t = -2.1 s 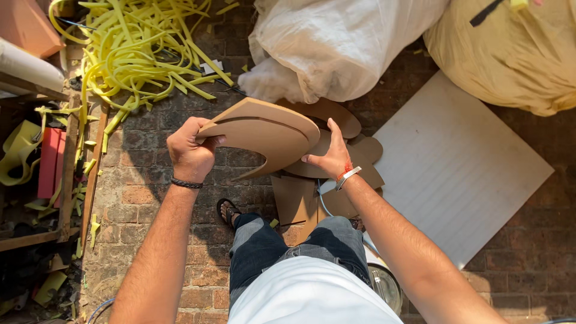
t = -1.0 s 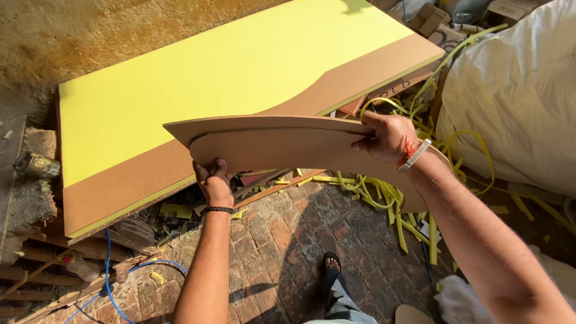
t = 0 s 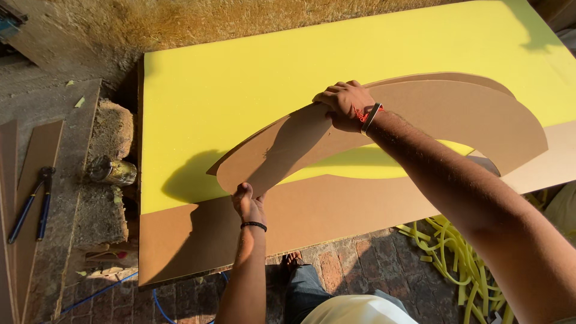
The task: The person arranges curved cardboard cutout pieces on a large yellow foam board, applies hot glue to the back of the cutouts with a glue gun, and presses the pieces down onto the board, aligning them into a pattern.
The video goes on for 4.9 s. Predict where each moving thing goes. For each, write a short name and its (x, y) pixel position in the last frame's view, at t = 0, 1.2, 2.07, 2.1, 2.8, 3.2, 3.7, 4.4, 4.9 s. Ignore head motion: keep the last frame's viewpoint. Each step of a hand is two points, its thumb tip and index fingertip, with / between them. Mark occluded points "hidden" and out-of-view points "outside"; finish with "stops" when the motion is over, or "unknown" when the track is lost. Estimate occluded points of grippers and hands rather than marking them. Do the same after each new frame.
curved brown cardboard cutout: (387, 82) (347, 95) (353, 101) (353, 100) (345, 136) (358, 135) (338, 149) stops
curved brown cardboard cutout: (387, 108) (373, 203) (373, 235) stops
black pincers with blue handles: (38, 198) (38, 198) (38, 198) (38, 198) (38, 198) (38, 198) (38, 198) (59, 195) (121, 209)
left hand: (247, 179)/(241, 174) (204, 187)/(186, 187) (255, 158)/(238, 137) (255, 155)/(239, 137) (198, 154)/(194, 158) (194, 166)/(195, 153) (155, 217)/(150, 211) (71, 222)/(46, 213) (137, 230)/(132, 218)
right hand: (331, 116)/(319, 101) (353, 191)/(349, 180) (335, 196)/(338, 193) (335, 194)/(339, 190) (411, 101)/(404, 105) (365, 146)/(363, 141) (291, 182)/(290, 185) (203, 209)/(205, 210) (148, 244)/(158, 222)

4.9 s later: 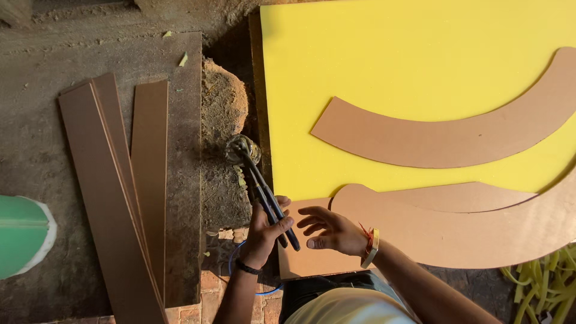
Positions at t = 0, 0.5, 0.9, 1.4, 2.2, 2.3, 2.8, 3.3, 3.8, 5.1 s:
curved brown cardboard cutout: (481, 239) (481, 239) (481, 239) (481, 239) (481, 239) (481, 239) (481, 239) (481, 239) (476, 232) (468, 131)
black pincers with blue handles: (264, 193) (450, 192) (466, 172) (454, 170) (457, 169) (456, 169) (458, 170) (555, 285) outside (472, 239)
left hand: (284, 219)/(274, 203) (451, 220)/(435, 189) (427, 229)/(409, 193) (419, 231)/(401, 194) (420, 230)/(405, 194) (420, 230)/(405, 194) (419, 233)/(402, 194) (411, 266)/(414, 221) (415, 264)/(425, 230) (409, 186)/(398, 189)
right hand: (309, 239)/(303, 212) (439, 215)/(442, 188) (472, 183)/(464, 163) (451, 178)/(446, 166) (461, 171)/(447, 166) (461, 172)/(447, 167) (463, 192)/(457, 184) (525, 291)/(529, 273) outside/(513, 320) (485, 248)/(457, 237)

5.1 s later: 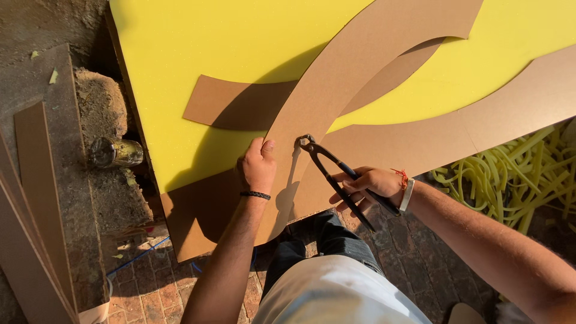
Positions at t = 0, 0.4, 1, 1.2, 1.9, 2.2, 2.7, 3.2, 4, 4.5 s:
curved brown cardboard cutout: (342, 72) (353, 70) (343, 75) (347, 73) (353, 74) (354, 72) (351, 71) (339, 70) (372, 159) (371, 166)
black pincers with blue handles: (342, 177) (359, 171) (344, 190) (353, 183) (365, 173) (366, 172) (355, 175) (332, 174) (442, 213) (345, 170)
left hand: (272, 141)/(264, 146) (285, 147)/(278, 146) (274, 150)/(269, 156) (281, 150)/(273, 154) (284, 151)/(277, 152) (285, 152)/(278, 152) (282, 149)/(275, 150) (272, 142)/(266, 148) (294, 192)/(298, 188) (290, 177)/(290, 172)
right hand: (345, 183)/(333, 179) (358, 172)/(346, 189) (343, 199)/(330, 200) (357, 189)/(344, 196) (364, 174)/(356, 189) (363, 174)/(356, 189) (351, 188)/(347, 192) (338, 191)/(330, 187) (418, 220)/(418, 206) (343, 189)/(334, 181)

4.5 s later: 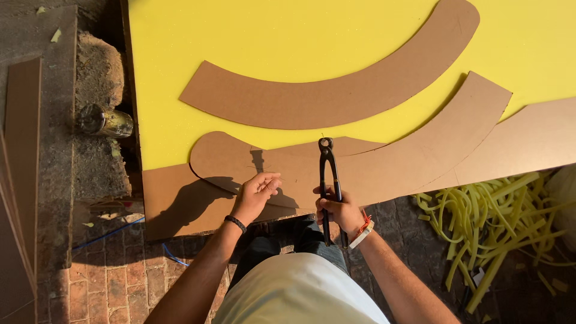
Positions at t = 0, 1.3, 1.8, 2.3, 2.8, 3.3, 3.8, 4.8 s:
black pincers with blue handles: (329, 184) (28, 134) stops
metal glue spray gun: (106, 121) (106, 121) (99, 123) (136, 126) (471, 75) (513, 60) outside (322, 80)
thin blue air hose: (171, 257) (171, 257) (171, 257) (190, 233) (314, 208) (334, 208) (355, 174) (267, 230)
left hand: (274, 182)/(275, 177) (127, 189)/(126, 187) (119, 123)/(75, 95) (134, 122)/(77, 44) (266, 233)/(261, 238) (258, 206)/(249, 211) (257, 189)/(252, 196) (166, 196)/(164, 198)
right hand: (323, 203)/(316, 193) (121, 189)/(126, 182) (201, 187)/(205, 183) (144, 182)/(181, 153) (396, 121)/(408, 112) (460, 105)/(469, 98) (539, 63)/(557, 57) (311, 137)/(315, 123)

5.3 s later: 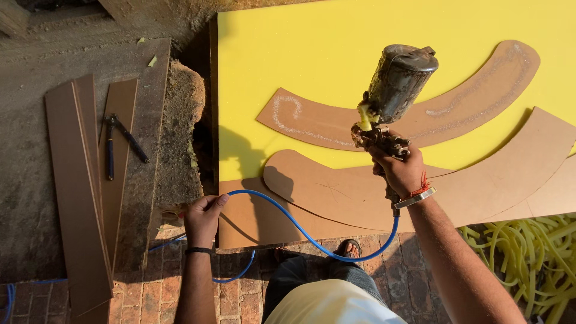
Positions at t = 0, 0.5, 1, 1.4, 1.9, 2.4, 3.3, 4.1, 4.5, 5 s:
metal glue spray gun: (392, 97) (449, 106) (517, 129) outside outside outside (412, 99) (408, 174) (496, 221) outside
thin blue air hose: (311, 239) (353, 246) (408, 259) (438, 255) (466, 233) (447, 247) (349, 256) (306, 296) (351, 314) (459, 317)
left hand: (226, 197)/(224, 201) (267, 191)/(262, 196) (315, 190)/(307, 194) (337, 190)/(328, 193) (346, 199)/(338, 201) (332, 198)/(323, 201) (247, 225)/(242, 227) (239, 217)/(235, 217) (290, 220)/(284, 220) (355, 230)/(347, 227)
right hand: (371, 148)/(379, 131) (417, 160)/(421, 148) (484, 179)/(491, 162) (535, 181)/(542, 165) outside (557, 166)/(565, 152) (395, 155)/(395, 143) (378, 228)/(383, 214) (449, 268)/(458, 249) outside

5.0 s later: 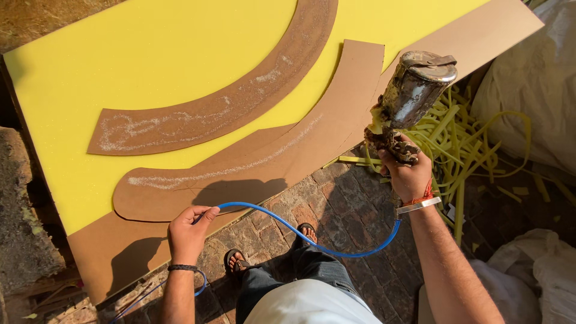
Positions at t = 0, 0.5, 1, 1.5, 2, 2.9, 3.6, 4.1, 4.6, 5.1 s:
metal glue spray gun: (410, 101) (479, 34) (469, 63) (344, 150) (203, 160) (273, 147) (353, 127) (400, 103) (430, 79) (465, 54)
thin blue air hose: (311, 241) (340, 195) (342, 210) (274, 287) (179, 315) (231, 284) (301, 252) (333, 248) (345, 225) (350, 209)
left hand: (215, 209)/(211, 210) (233, 202)/(229, 205) (237, 203)/(231, 205) (184, 235)/(179, 236) (91, 277)/(93, 276) (152, 245)/(150, 247) (228, 220)/(222, 221) (242, 210)/(235, 211) (250, 206)/(244, 207) (253, 203)/(247, 204)
right hand: (383, 152)/(392, 133) (431, 86)/(439, 73) (428, 111)/(438, 98) (333, 200)/(334, 184) (205, 219)/(213, 197) (273, 202)/(278, 178) (347, 184)/(346, 164) (383, 161)/(388, 140) (406, 131)/(413, 112) (427, 110)/(441, 92)

